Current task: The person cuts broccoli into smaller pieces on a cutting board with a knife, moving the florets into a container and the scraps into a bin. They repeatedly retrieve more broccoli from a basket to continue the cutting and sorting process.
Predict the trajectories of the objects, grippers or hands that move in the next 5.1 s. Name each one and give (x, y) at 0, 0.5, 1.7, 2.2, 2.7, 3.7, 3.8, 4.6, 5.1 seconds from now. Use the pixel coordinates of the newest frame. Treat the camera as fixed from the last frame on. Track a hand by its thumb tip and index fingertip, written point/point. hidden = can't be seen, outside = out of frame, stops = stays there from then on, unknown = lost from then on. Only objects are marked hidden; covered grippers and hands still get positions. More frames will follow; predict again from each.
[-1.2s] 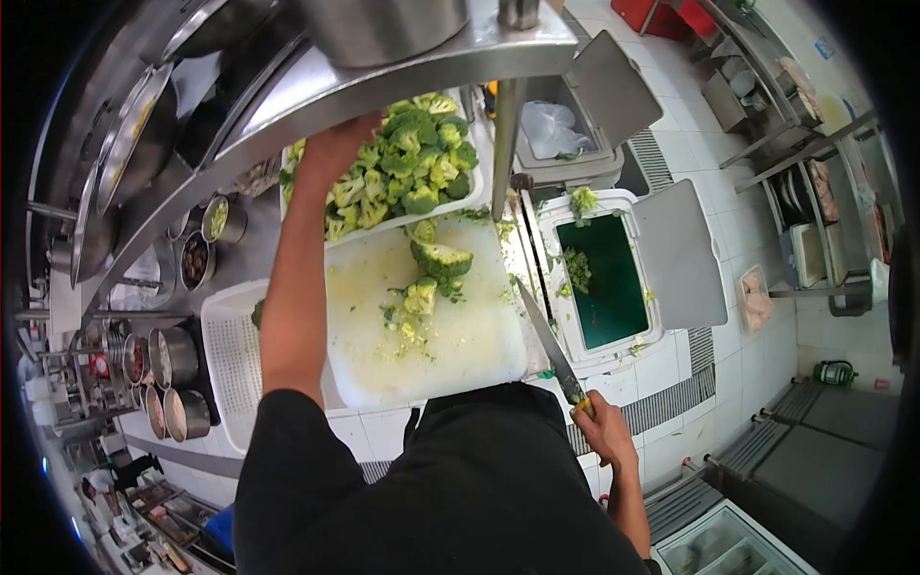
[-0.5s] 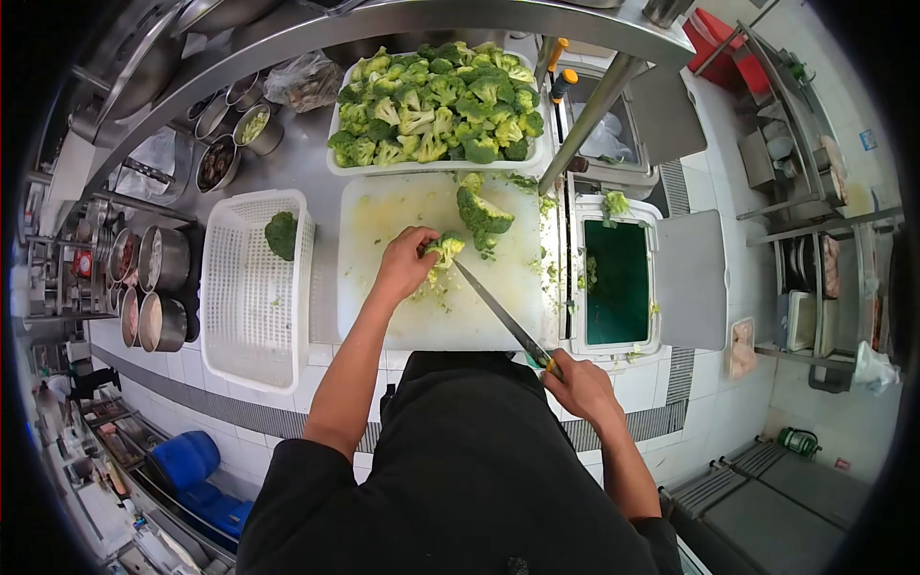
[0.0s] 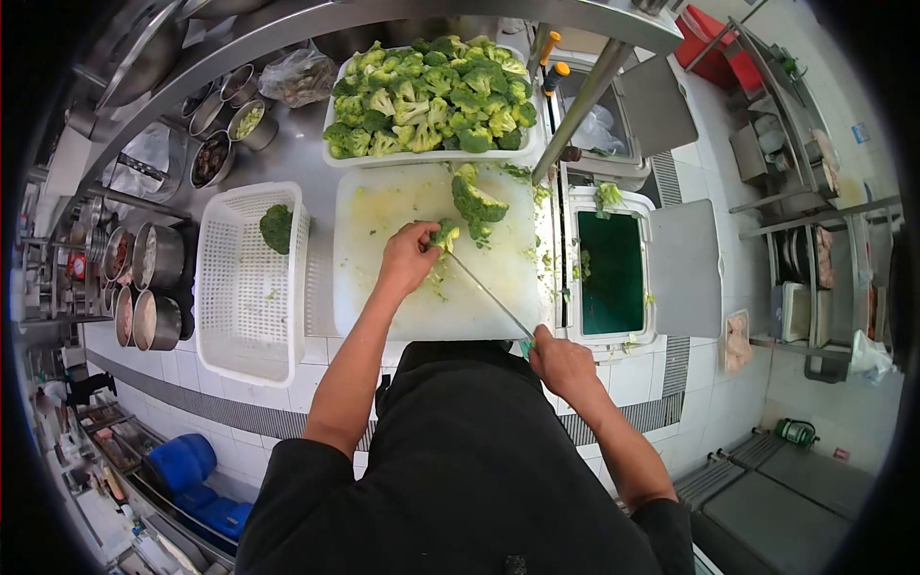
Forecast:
kitchen knife with yellow-green handle: (499, 305) (507, 306) (513, 305) (510, 302) (503, 299) (536, 322) (533, 321) (528, 306) (529, 307)
left hand: (436, 250)/(434, 230) (415, 242)/(428, 211) (443, 239)/(452, 220) (447, 236)/(448, 224) (443, 235)/(449, 223) (442, 156)/(438, 130) (438, 162)/(437, 134) (434, 157)/(427, 151) (442, 152)/(432, 136)
right hand: (533, 351)/(545, 342) (549, 362)/(561, 352) (550, 366)/(563, 357) (549, 360)/(561, 350) (530, 344)/(542, 336) (562, 382)/(573, 380) (561, 381)/(571, 376) (557, 369)/(569, 363) (556, 369)/(565, 362)

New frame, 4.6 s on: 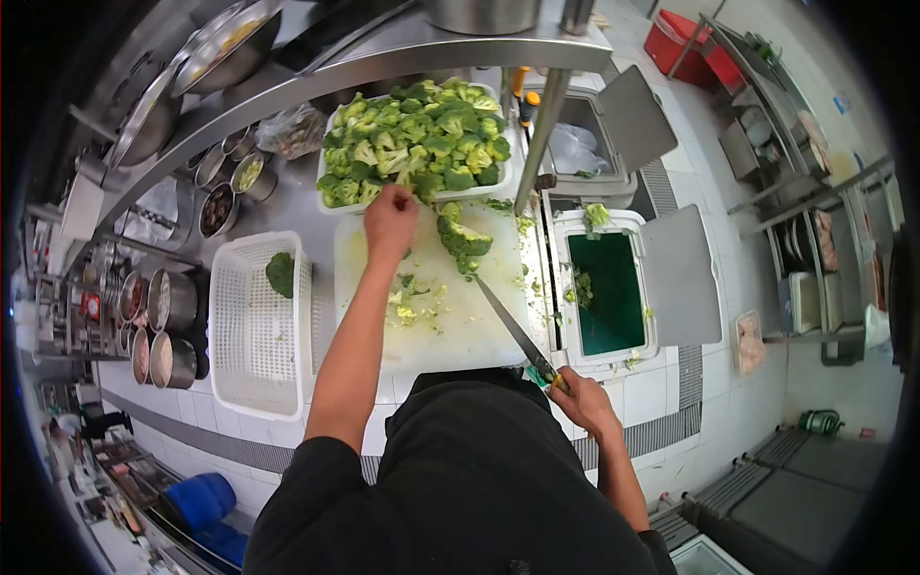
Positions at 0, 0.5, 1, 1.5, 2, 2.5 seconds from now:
kitchen knife with yellow-green handle: (517, 332) (519, 333) (509, 336) (509, 335) (546, 339) (514, 310)
large broccoli chunk: (464, 239) (464, 239) (464, 239) (464, 239) (473, 248) (458, 275)
small green broccoli floret: (405, 252) (405, 252) (384, 262) (426, 199) hidden hidden
left hand: (416, 200)/(410, 195) (422, 195)/(412, 180) (389, 277)/(389, 255) (435, 207)/(432, 180) (473, 239)/(465, 225) (443, 289)/(433, 258)
right hand: (550, 390)/(563, 384) (550, 390)/(560, 383) (546, 390)/(557, 384) (543, 391)/(553, 381) (561, 400)/(570, 396) (540, 367)/(552, 363)

